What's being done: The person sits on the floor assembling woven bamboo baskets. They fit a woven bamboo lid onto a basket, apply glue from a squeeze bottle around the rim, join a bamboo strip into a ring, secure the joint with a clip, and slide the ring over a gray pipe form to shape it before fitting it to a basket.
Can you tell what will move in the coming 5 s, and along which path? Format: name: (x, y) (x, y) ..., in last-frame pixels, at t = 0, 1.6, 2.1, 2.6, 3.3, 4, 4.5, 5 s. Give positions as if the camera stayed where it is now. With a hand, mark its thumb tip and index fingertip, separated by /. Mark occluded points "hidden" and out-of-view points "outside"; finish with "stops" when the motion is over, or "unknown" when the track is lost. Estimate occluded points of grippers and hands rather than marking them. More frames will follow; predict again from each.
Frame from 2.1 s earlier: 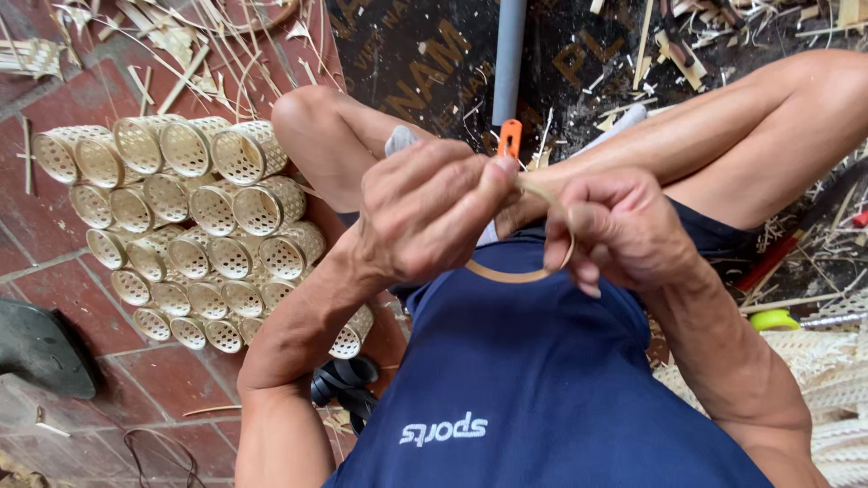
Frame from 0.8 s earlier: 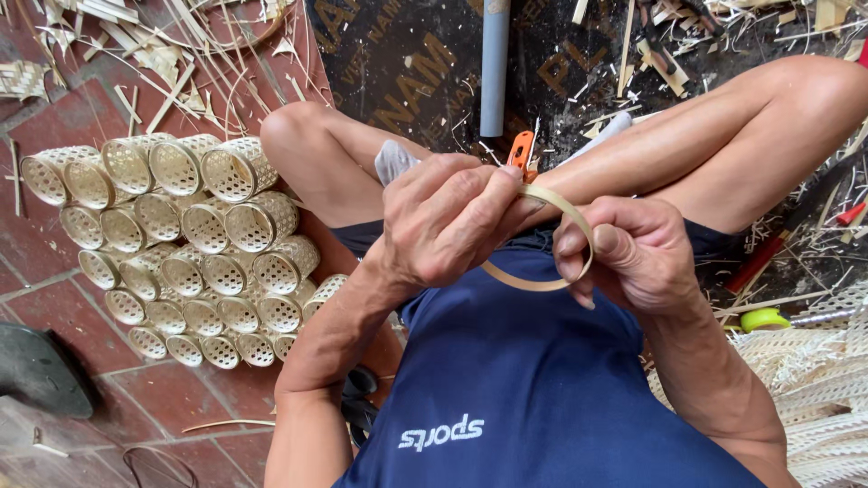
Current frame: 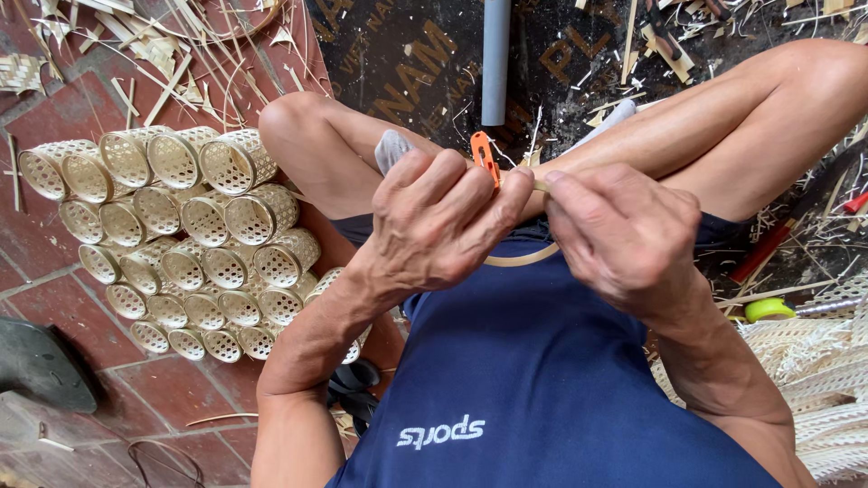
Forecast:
gray pipe: (495, 61) (495, 61) (495, 61) (495, 61) (495, 61) (444, 65) (473, 93) (493, 133)
thin bamboo strip: hidden hidden hidden hidden outside (561, 72) (616, 113) (586, 171)
left hand: (497, 215)/(525, 164) (454, 139)/(453, 120) (458, 103)/(459, 80) (445, 82)/(439, 66) outside (404, 83)/(448, 87) (438, 115)/(463, 103) (427, 174)/(476, 173)

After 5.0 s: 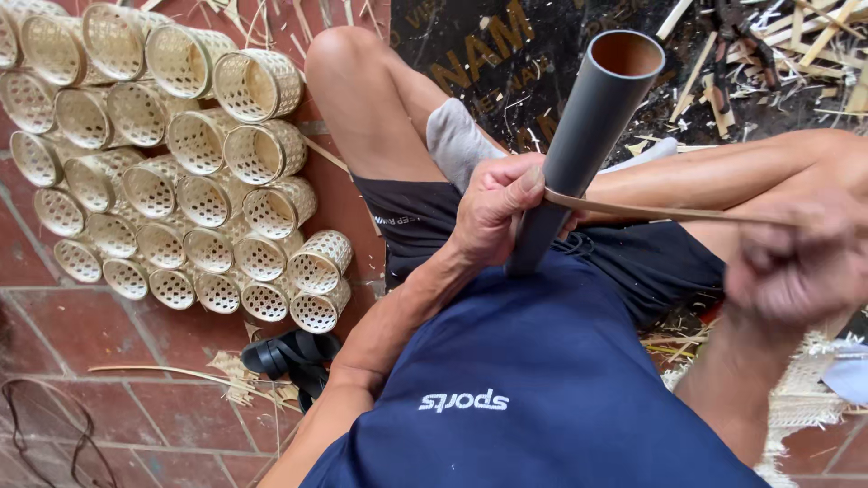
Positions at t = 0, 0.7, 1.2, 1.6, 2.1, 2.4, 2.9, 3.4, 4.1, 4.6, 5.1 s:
gray pipe: (576, 149) (582, 118) (607, 132) (639, 230) (579, 95) (571, 89) (572, 94) (626, 216) (668, 262) (629, 187) (640, 86)
thin bamboo strip: (671, 213) (405, 55) (715, 252) (606, 251) (622, 125) (640, 101) (635, 96) (629, 220) (625, 285) (623, 187) (620, 108)
left hand: (530, 175)/(567, 185) (541, 162)/(546, 153) (562, 156)/(581, 123) (604, 231)/(687, 253) (584, 126)/(623, 60) (589, 93)/(647, 34) (592, 107)/(616, 26) (591, 201)/(616, 234) (639, 249)/(657, 344) (621, 143)/(653, 222) (597, 164)/(618, 51)
right hand: (827, 218)/(803, 248) outside/(615, 13) (809, 295)/(787, 285) (709, 133)/(656, 144) (829, 165)/(844, 123) (676, 151)/(666, 151) (662, 155)/(654, 164) (687, 221)/(715, 176) (699, 315)/(710, 222) (703, 148)/(709, 75) (639, 106)/(640, 88)

